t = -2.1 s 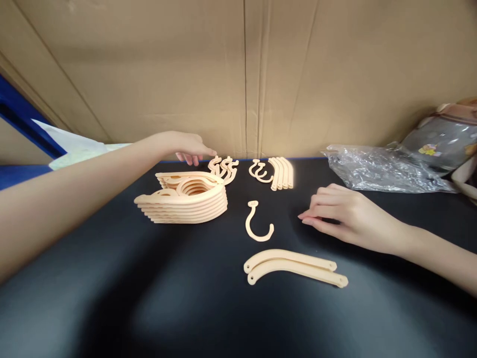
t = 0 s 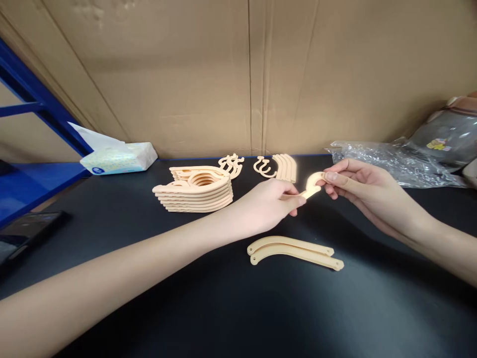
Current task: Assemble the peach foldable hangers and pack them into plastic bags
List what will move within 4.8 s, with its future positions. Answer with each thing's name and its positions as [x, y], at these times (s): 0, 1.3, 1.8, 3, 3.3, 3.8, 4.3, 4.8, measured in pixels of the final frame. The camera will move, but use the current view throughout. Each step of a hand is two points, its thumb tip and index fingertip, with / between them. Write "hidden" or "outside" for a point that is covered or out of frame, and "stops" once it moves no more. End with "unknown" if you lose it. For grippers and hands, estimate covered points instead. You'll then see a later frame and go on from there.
small peach hanger clip: [312, 186] [296, 206] [297, 208] [303, 208] stops
small peach hanger clip: [312, 189] [296, 211] [296, 212] [303, 210] stops
left hand: [308, 198]/[301, 213] [282, 203]/[284, 218] [286, 206]/[282, 221] [276, 215]/[277, 209] [282, 219]/[281, 209] [281, 219]/[282, 210] [282, 217]/[281, 208] [281, 217]/[281, 206]
right hand: [324, 177]/[326, 180] [316, 202]/[315, 203] [305, 208]/[306, 197] [308, 201]/[301, 196] [308, 198]/[303, 197] [307, 199]/[304, 197] [307, 198]/[303, 197] [310, 193]/[303, 195]

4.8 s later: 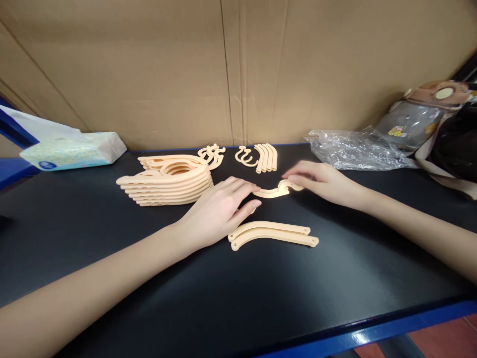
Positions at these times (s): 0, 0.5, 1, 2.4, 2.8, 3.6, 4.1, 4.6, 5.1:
peach hanger hook: [244, 213] [244, 213] [244, 213] [254, 208] [260, 213] [263, 204] [265, 199] stops
small peach hanger clip: [279, 190] [279, 189] [269, 193] stops
left hand: [260, 203]/[260, 193] [255, 195]/[259, 191] [240, 210]/[246, 202] [242, 222]/[252, 224] [247, 233]/[259, 237] [251, 232]/[254, 225] [247, 225]/[253, 220] [241, 217]/[251, 212] [238, 212]/[251, 210]
right hand: [288, 178]/[282, 182] [291, 173]/[282, 180] [301, 162]/[303, 175] [281, 205]/[265, 181] [278, 209]/[263, 195] [277, 213]/[279, 211] [274, 211]/[279, 223] [274, 204]/[272, 218] [267, 211]/[275, 220]

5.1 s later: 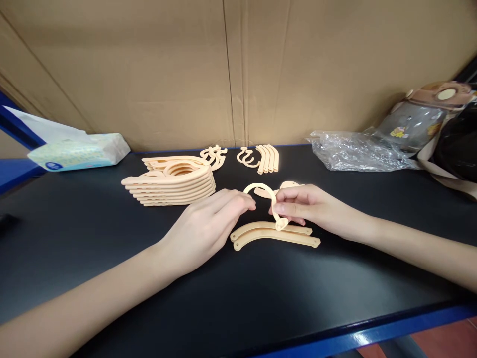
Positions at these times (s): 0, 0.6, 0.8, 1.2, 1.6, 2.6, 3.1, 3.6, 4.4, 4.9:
peach hanger hook: [268, 197] [276, 189] [276, 189] [276, 188] [277, 188] [277, 187] [276, 189] [272, 195] [272, 192] [275, 190]
peach curved hanger arm: [277, 235] [277, 235] [277, 235] [282, 245] [257, 261] [225, 213] [232, 223] [233, 233] [228, 224] [237, 218]
left hand: [241, 212]/[253, 210] [251, 246]/[240, 242] [252, 245]/[241, 243] [250, 234]/[244, 237] [250, 212]/[247, 215] [237, 213]/[237, 222] [246, 223]/[247, 228] [244, 231]/[232, 234] [232, 230]/[240, 230] [246, 226]/[253, 219]
right hand: [270, 212]/[277, 221] [276, 202]/[282, 209] [277, 201]/[283, 209] [275, 201]/[282, 208] [275, 203]/[280, 210] [276, 201]/[281, 209] [275, 202]/[278, 212] [270, 209]/[273, 212] [269, 204]/[268, 201] [272, 199]/[269, 197]

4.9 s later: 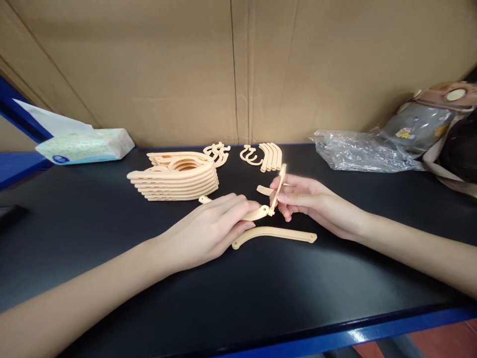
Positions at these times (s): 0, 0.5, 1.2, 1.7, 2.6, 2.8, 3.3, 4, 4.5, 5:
right hand: [275, 196]/[272, 193] [275, 196]/[273, 194] [276, 193]/[277, 196] [276, 196]/[268, 183] [273, 196]/[270, 188] [272, 196]/[272, 190] [273, 199]/[275, 176] [273, 196]/[276, 176] [272, 196]/[273, 176] [270, 197]/[277, 180]

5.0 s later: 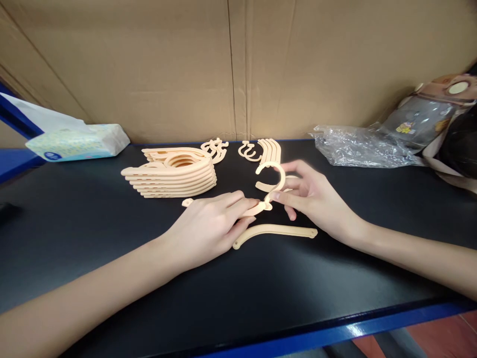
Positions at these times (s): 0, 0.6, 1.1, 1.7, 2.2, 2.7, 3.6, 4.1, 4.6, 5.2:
peach hanger hook: [277, 183] [273, 183] [251, 177] [251, 177] [254, 181] [258, 190] [264, 190] stops
peach curved hanger arm: [230, 211] [235, 230] [218, 239] [217, 236] [221, 231] [216, 243] [220, 241] [220, 240] [229, 239] [230, 239]
peach curved hanger arm: [274, 229] [274, 229] [271, 248] [278, 219] [287, 210] [291, 205] [287, 227] [287, 223] [291, 210] [280, 193]
left hand: [250, 214]/[257, 206] [271, 210]/[267, 225] [256, 206]/[261, 211] [257, 202]/[261, 200] [259, 194]/[259, 211] [263, 211]/[267, 211] [264, 220]/[268, 219] [262, 214]/[266, 214] [269, 223]/[269, 221] [265, 224]/[268, 224]
right hand: [268, 193]/[276, 176] [267, 205]/[276, 191] [271, 268]/[262, 249] [278, 219]/[268, 225] [274, 216]/[278, 214] [274, 217]/[285, 212] [274, 231]/[282, 227] [274, 227]/[282, 225] [274, 225]/[277, 218] [273, 217]/[275, 201]

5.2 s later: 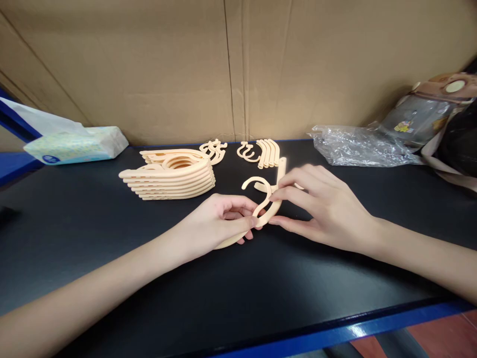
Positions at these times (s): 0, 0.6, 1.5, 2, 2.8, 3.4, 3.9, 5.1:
peach hanger hook: [263, 193] [260, 198] [270, 207] [270, 210] [277, 206] [282, 205] [284, 206] [277, 208]
peach curved hanger arm: [229, 241] [243, 237] [271, 227] [273, 228] [275, 228] [280, 227] [277, 229] [278, 244]
peach curved hanger arm: [279, 194] [272, 194] [266, 196] [267, 201] [274, 200] [279, 197] [282, 198] [274, 197]
small peach hanger clip: [268, 188] [268, 188] [268, 188] [268, 188] [268, 188] [278, 186] [274, 219] [250, 199]
left hand: [264, 225]/[267, 226] [268, 234]/[266, 230] [258, 229]/[263, 222] [255, 229]/[266, 221] [254, 225]/[265, 220] [260, 226]/[262, 228] [275, 235]/[275, 206] [253, 203]/[245, 214]
right hand: [272, 218]/[274, 202] [271, 219]/[272, 209] [289, 200]/[274, 195] [288, 202]/[277, 205] [301, 189]/[312, 189] [302, 188]/[305, 189] [293, 223]/[302, 233] [286, 244]/[293, 245]

